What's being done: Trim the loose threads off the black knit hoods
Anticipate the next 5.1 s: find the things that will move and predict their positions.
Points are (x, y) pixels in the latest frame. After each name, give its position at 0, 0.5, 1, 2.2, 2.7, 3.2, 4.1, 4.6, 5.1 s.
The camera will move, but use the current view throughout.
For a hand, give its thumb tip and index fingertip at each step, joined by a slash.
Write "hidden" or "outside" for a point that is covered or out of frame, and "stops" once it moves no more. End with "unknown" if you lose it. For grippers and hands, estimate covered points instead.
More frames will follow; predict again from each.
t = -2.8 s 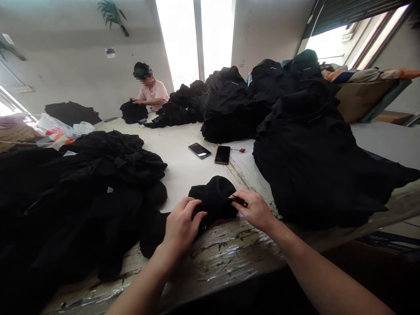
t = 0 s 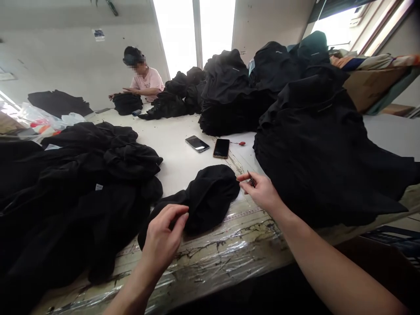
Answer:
black knit hood: (197, 201) (197, 223) (205, 225) (208, 231) (209, 225) (205, 223) outside (187, 243) (198, 236)
small thread snips: (251, 179) (214, 204) (216, 217) (204, 194) (244, 170) (237, 173) outside (374, 167) (258, 206)
left hand: (188, 214)/(190, 211) (156, 207)/(157, 198) (202, 200)/(201, 206) (189, 197)/(190, 200) unknown
right hand: (239, 181)/(237, 180) (214, 209)/(212, 211) (216, 218)/(214, 218) (206, 193)/(205, 194) (239, 170)/(240, 168) (232, 178)/(230, 176) outside/(307, 296) (303, 182)/(306, 178) (243, 218)/(244, 216)

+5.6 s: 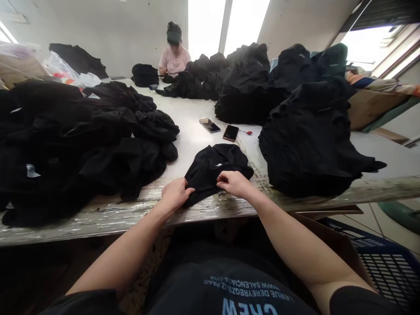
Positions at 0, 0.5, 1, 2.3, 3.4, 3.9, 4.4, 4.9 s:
black knit hood: (214, 170) (218, 165) (222, 164) (222, 163) (214, 169) (212, 169) (211, 176) (213, 174)
small thread snips: (222, 180) (228, 181) (226, 192) (225, 194) (216, 176) (212, 177) (227, 174) (227, 178)
left hand: (193, 188)/(188, 188) (209, 179)/(205, 184) (212, 181)/(205, 189) (214, 182)/(211, 194) (208, 168)/(208, 175) (205, 170)/(204, 179) (199, 166)/(198, 163) (214, 173)/(213, 180)
right hand: (219, 184)/(219, 183) (220, 184)/(221, 174) (218, 189)/(218, 195) (217, 194)/(217, 193) (217, 178)/(211, 175) (216, 177)/(210, 178) (213, 178)/(214, 181) (215, 184)/(214, 187)

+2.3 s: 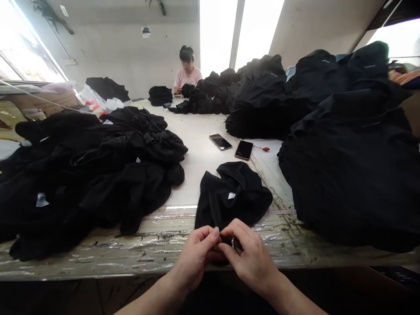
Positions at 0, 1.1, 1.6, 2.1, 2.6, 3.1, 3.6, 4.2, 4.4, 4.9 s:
black knit hood: (231, 198) (221, 206) (219, 206) (218, 216) (220, 211) (222, 212) (218, 216) (221, 213) stops
small thread snips: (236, 244) (224, 216) (218, 219) (239, 213) (238, 219) (238, 217) (233, 219) (239, 216) (235, 223) (264, 217)
left hand: (220, 227)/(218, 241) (213, 207)/(213, 214) (209, 209)/(208, 219) (202, 203)/(202, 198) (221, 211)/(220, 219) (221, 219)/(219, 211) (213, 206)/(213, 219) (221, 219)/(221, 220) (227, 220)/(226, 222) (228, 220)/(227, 223)
right hand: (225, 242)/(225, 241) (225, 219)/(218, 214) (223, 218)/(216, 219) (221, 216)/(222, 220) (223, 226)/(222, 230) (224, 223)/(223, 226) (221, 223)/(219, 229) (230, 215)/(227, 214) (231, 217)/(226, 217) (251, 215)/(252, 213)

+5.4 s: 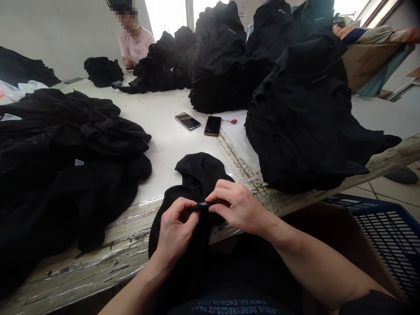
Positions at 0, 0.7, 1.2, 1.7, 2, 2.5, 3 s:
black knit hood: (194, 203) (200, 199) (136, 143) (182, 131) (193, 175) (193, 172) (197, 198)
small thread snips: (209, 205) (236, 160) (256, 128) (296, 116) (268, 144) (200, 212) (222, 251)
left hand: (197, 209)/(198, 208) (187, 197)/(189, 183) unknown
right hand: (212, 203)/(207, 202) (197, 159)/(200, 148) (237, 126)/(241, 133) (272, 113)/(271, 121) (258, 141)/(254, 140) (199, 215)/(199, 217) (219, 258)/(217, 259)

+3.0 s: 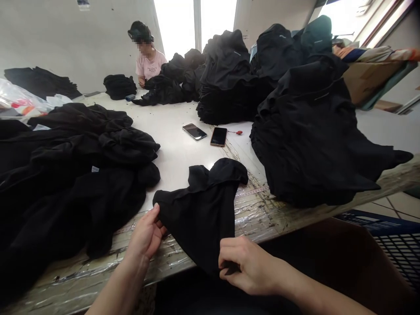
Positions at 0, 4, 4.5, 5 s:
black knit hood: (203, 208) (207, 189) stops
small thread snips: (229, 265) hidden hidden (210, 202)

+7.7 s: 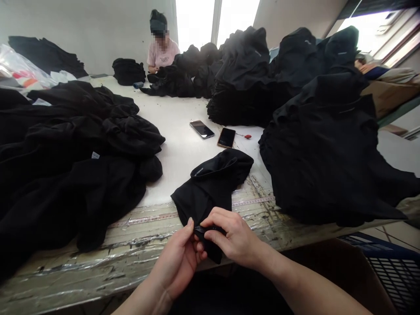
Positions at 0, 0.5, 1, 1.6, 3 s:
black knit hood: (210, 191) (213, 194) (196, 217) (218, 192) (218, 210)
small thread snips: (205, 231) (213, 233) (243, 175) (231, 184) (217, 211)
left hand: (195, 219)/(199, 231) (192, 202)/(202, 210) unknown
right hand: (209, 231)/(202, 231) (207, 246)/(206, 246) (240, 174)/(241, 172) (225, 186)/(226, 183) (205, 227)/(205, 218)

